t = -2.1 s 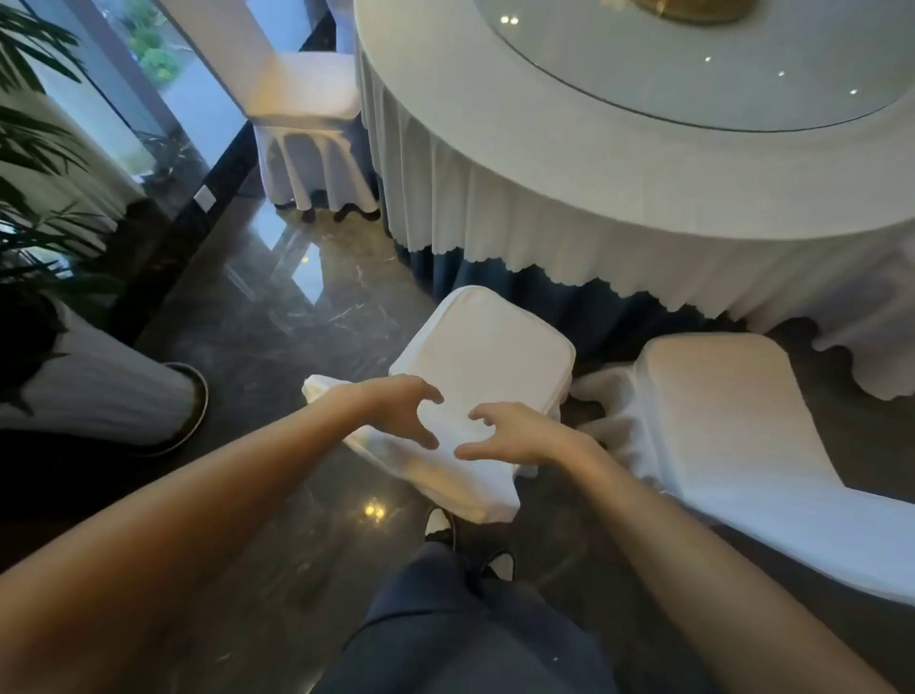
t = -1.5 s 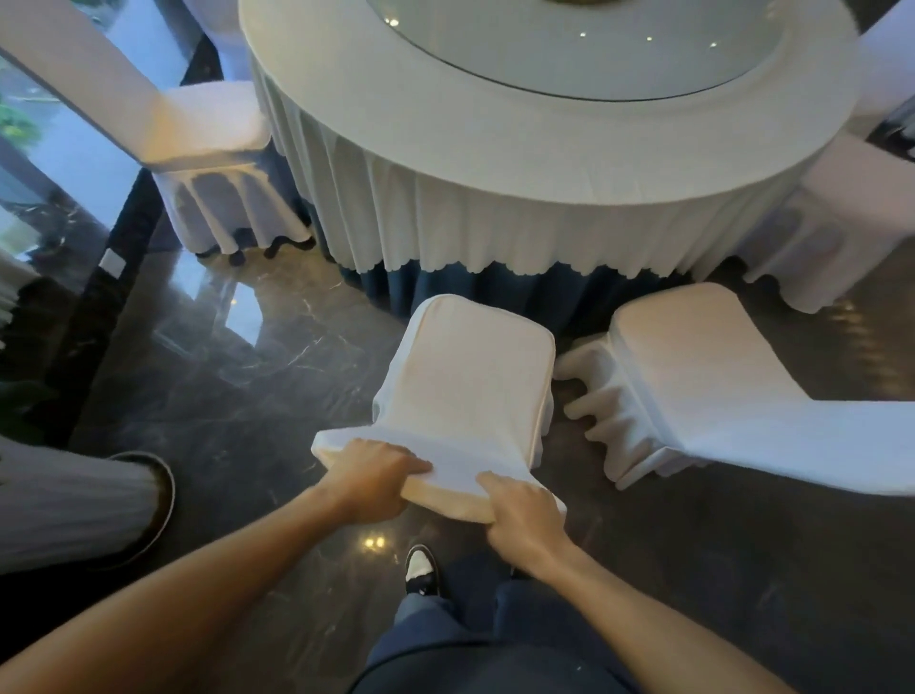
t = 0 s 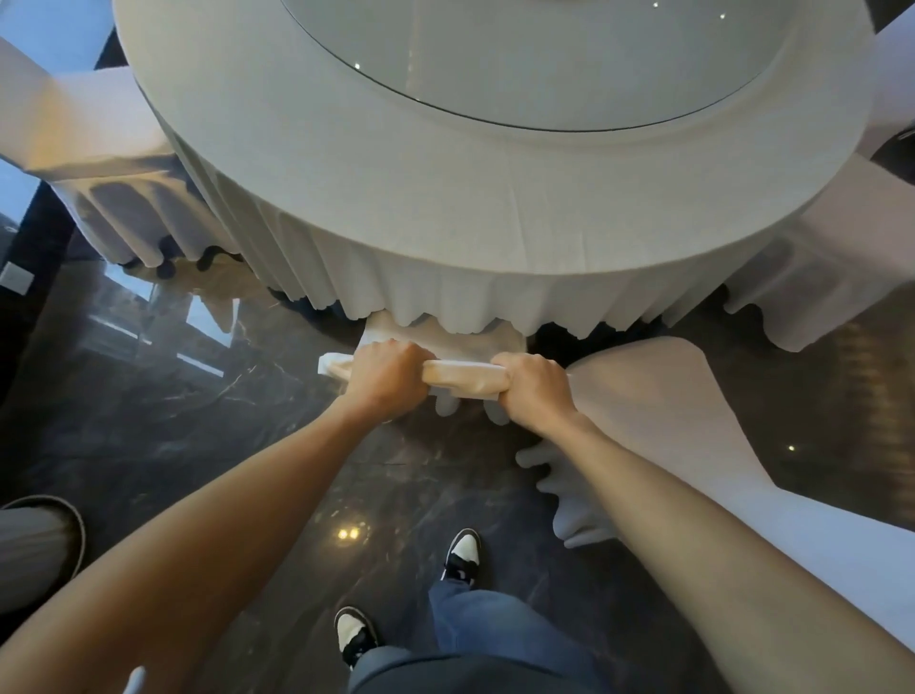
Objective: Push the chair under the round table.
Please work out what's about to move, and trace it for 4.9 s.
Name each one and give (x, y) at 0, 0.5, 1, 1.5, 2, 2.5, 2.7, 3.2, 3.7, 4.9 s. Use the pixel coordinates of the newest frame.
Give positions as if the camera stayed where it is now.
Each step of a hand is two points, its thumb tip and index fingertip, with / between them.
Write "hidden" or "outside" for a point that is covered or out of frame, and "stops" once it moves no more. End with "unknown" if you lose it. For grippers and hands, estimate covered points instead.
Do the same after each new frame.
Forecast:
white covered banquet chair: (446, 369) (451, 388) (478, 387) (455, 380) stops
white covered banquet chair: (686, 451) (686, 451) (686, 451) (686, 451) (681, 474) (663, 457) (643, 439) (627, 382) (626, 359) (618, 341)
left hand: (417, 378)/(427, 377) (420, 393)/(426, 395) (495, 450)/(487, 398) (802, 688)/(784, 591) outside outside/(909, 677) (830, 636)/(835, 624) (737, 470)/(744, 462) (723, 414)/(737, 404) (822, 408)/(799, 398)
right hand: (497, 387)/(496, 380) (505, 400)/(499, 393) (543, 481)/(540, 418) (860, 665)/(854, 594) outside outside outside/(912, 605) (828, 464)/(812, 454) (805, 410)/(795, 401) (858, 411)/(841, 398)

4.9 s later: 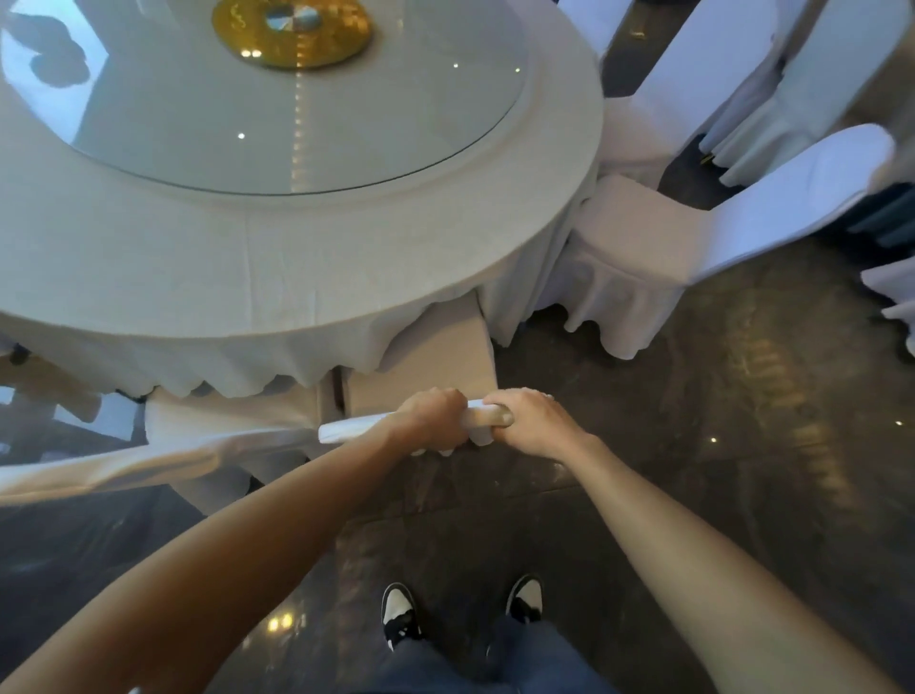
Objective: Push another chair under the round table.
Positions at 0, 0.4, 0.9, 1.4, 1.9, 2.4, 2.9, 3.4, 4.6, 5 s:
white covered banquet chair: (422, 379) (482, 382) stops
white covered banquet chair: (672, 250) (672, 250) (672, 250) (672, 250) (675, 237) (662, 228) (647, 216) (657, 208) (595, 198) (600, 192)
left hand: (464, 434)/(459, 425) (604, 355)/(590, 346) (811, 181)/(787, 148) (878, 131)/(844, 101) (878, 180)/(848, 177) (865, 165)/(843, 164) (831, 142)/(818, 141) (838, 123)/(826, 122) (740, 108)/(724, 103) (742, 93)/(734, 95)
right hand: (497, 431)/(487, 420) (667, 375)/(650, 361) (862, 200)/(862, 162) (903, 124)/outside (893, 150)/(866, 136) (857, 145)/(857, 143) (825, 120)/(823, 115) (826, 95)/(820, 96) (727, 73)/(721, 76) (734, 61)/(724, 65)

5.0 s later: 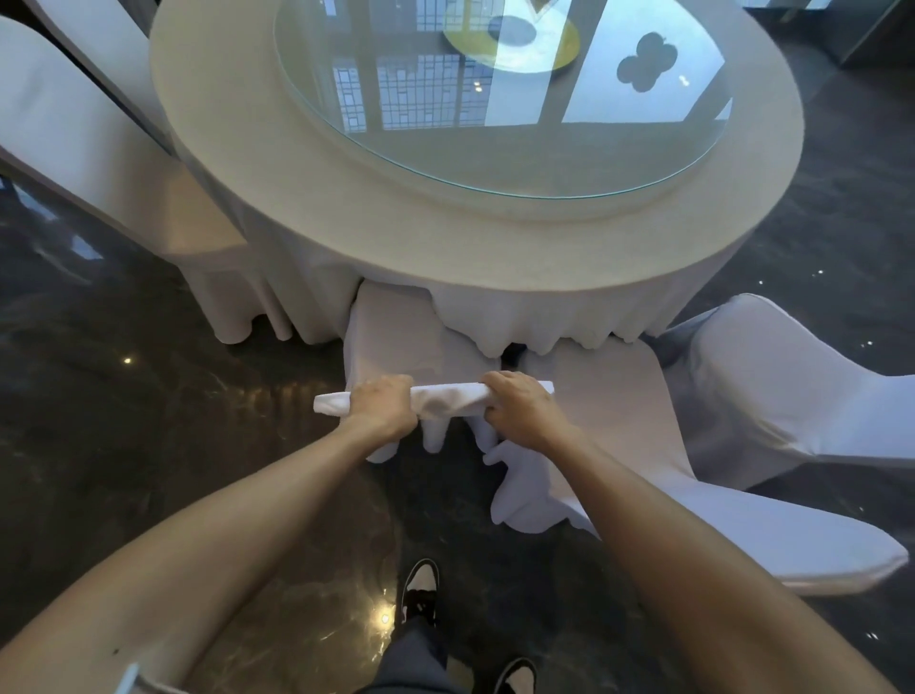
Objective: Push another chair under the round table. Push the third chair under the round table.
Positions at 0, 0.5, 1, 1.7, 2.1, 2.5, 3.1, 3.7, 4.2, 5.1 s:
white covered banquet chair: (429, 372) (413, 384) stops
white covered banquet chair: (629, 436) (629, 436) (622, 451) (596, 388) (587, 375) (576, 383) (551, 379) stops
white covered banquet chair: (786, 393) (786, 393) (786, 393) (786, 393) (786, 393) (786, 393) (786, 393) (786, 393) (786, 393) (829, 386)
left hand: (407, 408)/(407, 399) (642, 489)/(621, 438) (742, 590)/(737, 555) (674, 403)/(684, 396) (661, 367)/(667, 356) (666, 387)/(666, 368) (901, 386)/(863, 365) outside outside outside
right hand: (493, 410)/(486, 393) (673, 481)/(659, 439) (854, 584)/(818, 556) (757, 400)/(745, 393) (739, 364)/(729, 357) (746, 382)/(736, 373) outside outside outside outside

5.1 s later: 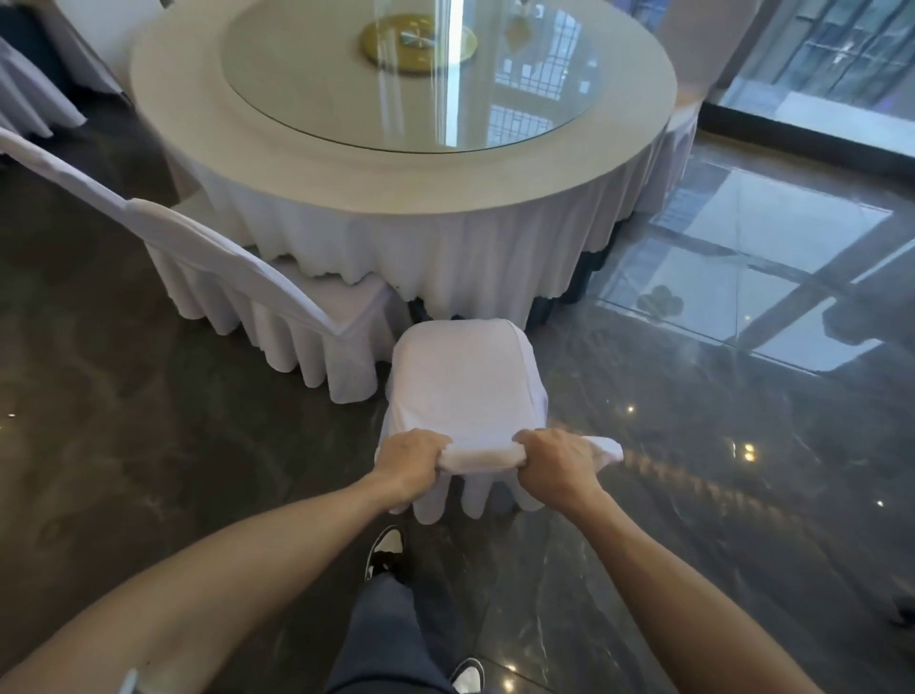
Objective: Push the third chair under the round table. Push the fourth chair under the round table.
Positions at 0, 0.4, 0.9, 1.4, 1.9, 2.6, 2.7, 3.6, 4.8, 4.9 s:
white covered banquet chair: (469, 415) (451, 361) (433, 316) (416, 313) (405, 305) (396, 281) (397, 274) (528, 257) hidden hidden
left hand: (429, 455)/(441, 459) (387, 341)/(400, 341) (362, 282)/(373, 287) (338, 288)/(350, 291) (336, 288)/(355, 284) (327, 289)/(336, 286) (339, 281)/(342, 282) (605, 208)/(597, 201) (796, 45)/(778, 53) (798, 36)/(781, 44)
right hand: (527, 457)/(516, 449) (470, 349)/(464, 352) (419, 300)/(423, 299) (393, 303)/(394, 301) (386, 303)/(382, 302) (384, 305)/(381, 297) (384, 301)/(380, 297) (681, 229)/(674, 235) (825, 50)/(822, 42) (829, 41)/(823, 35)

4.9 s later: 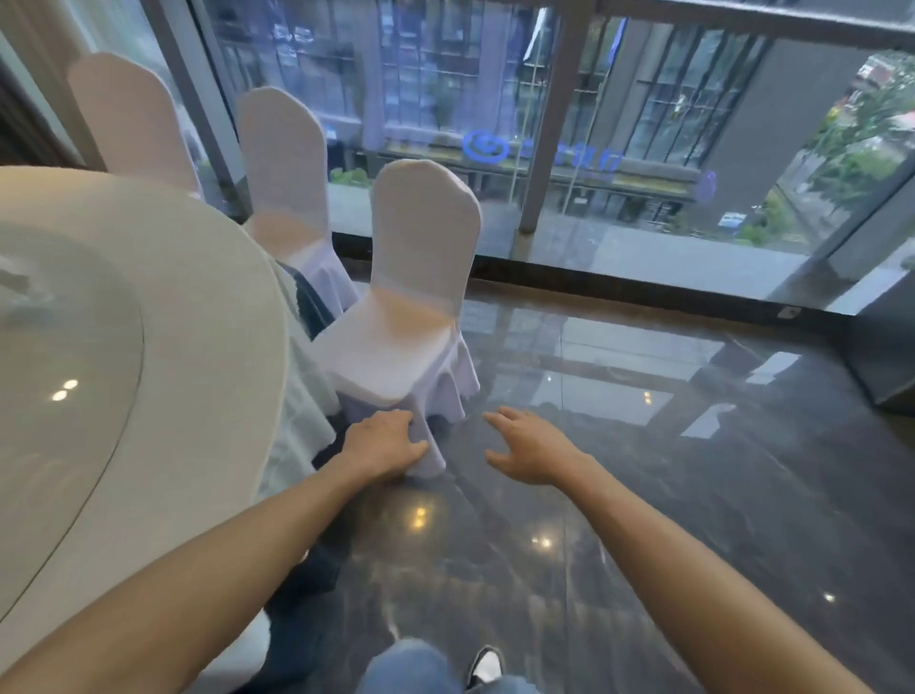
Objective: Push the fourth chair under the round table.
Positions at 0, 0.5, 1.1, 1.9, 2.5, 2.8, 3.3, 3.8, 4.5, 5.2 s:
white covered banquet chair: (403, 322) (403, 322) (403, 322) (403, 322) (410, 293) (404, 282) (370, 287) (345, 298) (343, 294) (350, 300)
left hand: (427, 439)/(413, 432) (454, 262)/(446, 267) (435, 169)/(423, 170) (420, 162)/(402, 178) (453, 180)/(433, 185) (444, 171)/(425, 175) (408, 175)/(389, 176) (375, 182)/(354, 184) (360, 153)/(348, 162) (313, 110)/(302, 118)
right hand: (486, 454)/(487, 412) (494, 261)/(489, 257) (450, 151)/(436, 148) (417, 165)/(393, 166) (418, 166)/(413, 172) (413, 156)/(409, 160) (376, 156)/(375, 161) (344, 159)/(340, 166) (334, 141)/(321, 147) (297, 109)/(284, 110)

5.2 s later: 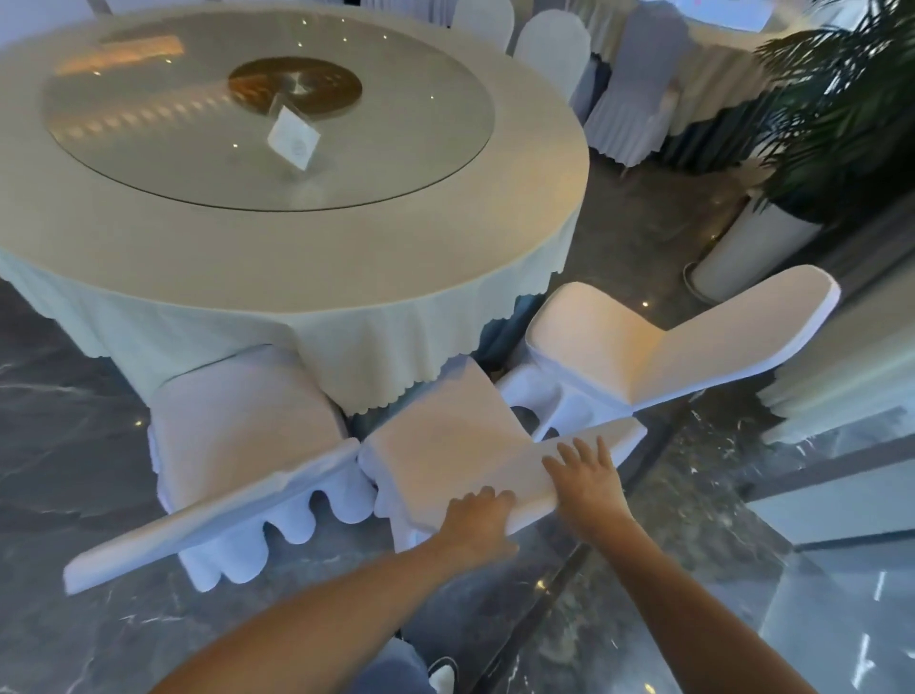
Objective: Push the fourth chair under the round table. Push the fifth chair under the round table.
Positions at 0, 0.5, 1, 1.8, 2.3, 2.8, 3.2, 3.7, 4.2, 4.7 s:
white covered banquet chair: (250, 472) (250, 472) (250, 472) (266, 465) (296, 460) (340, 465) (349, 464) (346, 466) (346, 426) (346, 426)
white covered banquet chair: (472, 465) (463, 429) (450, 402) (444, 397) (455, 392) (486, 375) (494, 373) (496, 373) (522, 355) (578, 314)
left hand: (518, 539)/(509, 503) (484, 466)/(493, 433) (456, 410)/(457, 388) (309, 472)/(308, 461) (372, 463)/(372, 455) (426, 441)/(427, 441) (437, 448)/(437, 442) (440, 456)/(438, 450) (481, 391)/(478, 374) (683, 282)/(668, 271)
right hand: (564, 515)/(560, 481) (549, 457)/(548, 445) (503, 380)/(502, 375) (497, 369)/(490, 354) (509, 363)/(502, 351) (541, 345)/(533, 337) (546, 343)/(535, 333) (547, 350)/(538, 338) (588, 345)/(570, 332) (726, 290)/(707, 269)

